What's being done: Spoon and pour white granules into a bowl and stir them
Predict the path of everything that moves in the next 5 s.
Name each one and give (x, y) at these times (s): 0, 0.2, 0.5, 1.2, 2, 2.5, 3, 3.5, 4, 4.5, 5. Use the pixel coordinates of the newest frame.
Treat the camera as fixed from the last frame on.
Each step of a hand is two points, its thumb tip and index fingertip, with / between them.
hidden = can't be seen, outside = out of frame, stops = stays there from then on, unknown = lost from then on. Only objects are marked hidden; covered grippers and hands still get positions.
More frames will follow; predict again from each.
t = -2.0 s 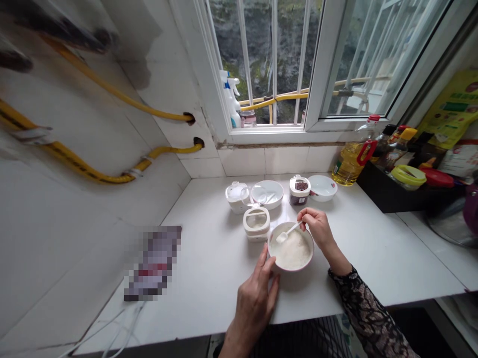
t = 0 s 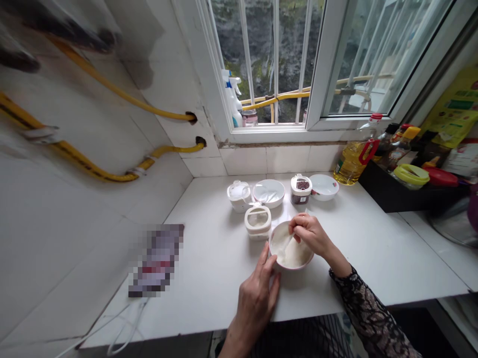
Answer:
small white plastic spoon: (288, 245) (287, 239) (286, 219) (292, 229) (291, 236) (291, 234) (288, 230) (266, 221) (288, 237) (285, 241) (291, 235)
right hand: (296, 230)/(293, 238) (300, 224)/(296, 228) (303, 211)/(299, 213) (305, 217)/(301, 224) (303, 220)/(301, 227) (300, 221)/(298, 230) (302, 216)/(299, 219) (285, 217)/(277, 223) (299, 223)/(295, 229) (293, 230)/(287, 234) (299, 222)/(296, 224)

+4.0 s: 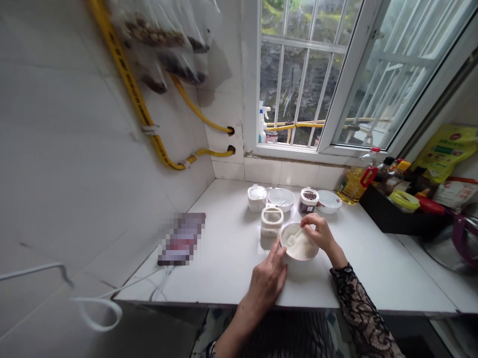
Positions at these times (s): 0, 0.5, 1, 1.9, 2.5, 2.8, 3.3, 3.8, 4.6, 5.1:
small white plastic spoon: (296, 235) (292, 238) (298, 234) (280, 217) (294, 232) (296, 229) (293, 235) (297, 231) (286, 212) (316, 226)
left hand: (280, 264)/(287, 248) (280, 264)/(287, 247) (281, 264)/(287, 248) (279, 264)/(286, 248) (279, 255)/(287, 245) (282, 249)/(285, 245) stops
right hand: (306, 224)/(302, 229) (300, 230)/(295, 233) (307, 223)/(304, 225) (292, 215)/(287, 218) (301, 224)/(295, 226) (304, 223)/(298, 223) (299, 227)/(293, 230) (306, 221)/(302, 222) (302, 213)/(298, 215) (320, 222)/(314, 222)

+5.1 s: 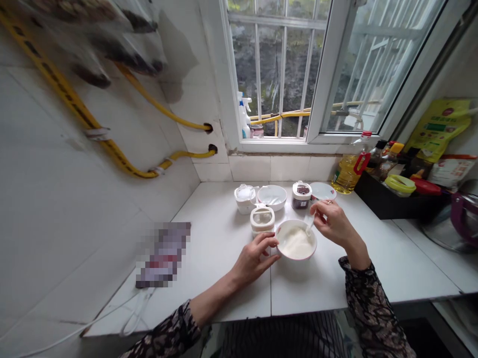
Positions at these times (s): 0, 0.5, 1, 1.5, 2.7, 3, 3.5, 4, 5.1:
small white plastic spoon: (311, 223) (302, 231) (303, 222) (302, 224) (272, 216) (300, 217) (301, 225) (299, 221) (298, 219)
right hand: (315, 218)/(308, 219) (302, 222)/(297, 225) (305, 211)/(301, 216) (308, 209)/(306, 214) (282, 212)/(278, 216) (307, 205)/(304, 210) (305, 213)/(302, 217) (306, 208)/(305, 212) (305, 212)/(302, 214)

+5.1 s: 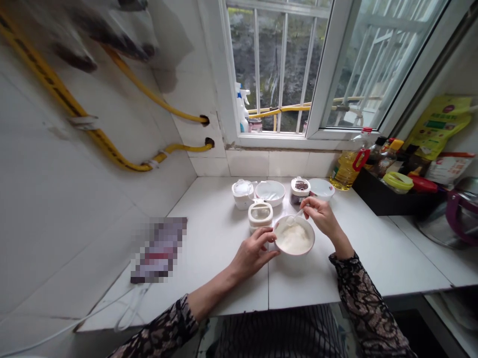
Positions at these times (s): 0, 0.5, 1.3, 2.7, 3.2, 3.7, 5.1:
small white plastic spoon: (297, 215) (296, 219) (272, 205) (291, 219) (268, 214) (296, 216) (278, 204)
right hand: (304, 208)/(300, 210) (306, 208)/(303, 210) (283, 204)/(281, 206) (301, 208)/(300, 210) (278, 210)/(274, 214) (306, 209)/(300, 213) (293, 202)/(288, 203)

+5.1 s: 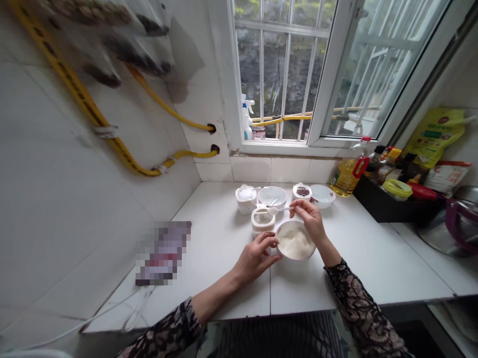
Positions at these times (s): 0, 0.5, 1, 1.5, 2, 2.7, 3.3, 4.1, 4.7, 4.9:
small white plastic spoon: (280, 209) (297, 224) (292, 231) (293, 226) (291, 222) (296, 220) (292, 229) stops
right hand: (294, 207)/(290, 208) (306, 214)/(301, 220) (302, 220)/(297, 223) (306, 216)/(301, 218) (303, 213)/(300, 215) (304, 213)/(298, 219) (300, 222)/(295, 225) (305, 217)/(300, 219) (302, 221)/(298, 225) (302, 220)/(298, 225)

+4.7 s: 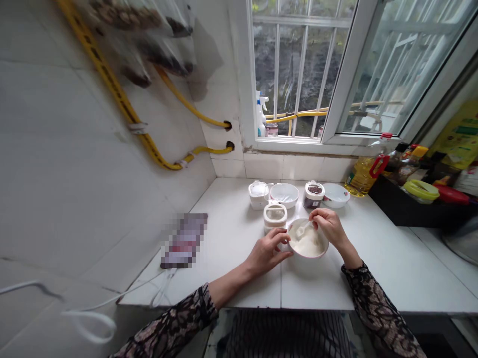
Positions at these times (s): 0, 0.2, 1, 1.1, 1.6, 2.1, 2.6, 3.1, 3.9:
small white plastic spoon: (305, 228) (305, 228) (305, 225) (306, 225) (288, 206) (306, 223) (304, 228) (305, 225) (290, 205)
right hand: (315, 219)/(310, 223) (315, 218)/(310, 223) (315, 214)/(314, 217) (315, 212)/(315, 216) (303, 206)/(299, 206) (315, 215)/(311, 221) (314, 218)/(309, 221) (318, 215)/(313, 218) (305, 203)/(301, 204)

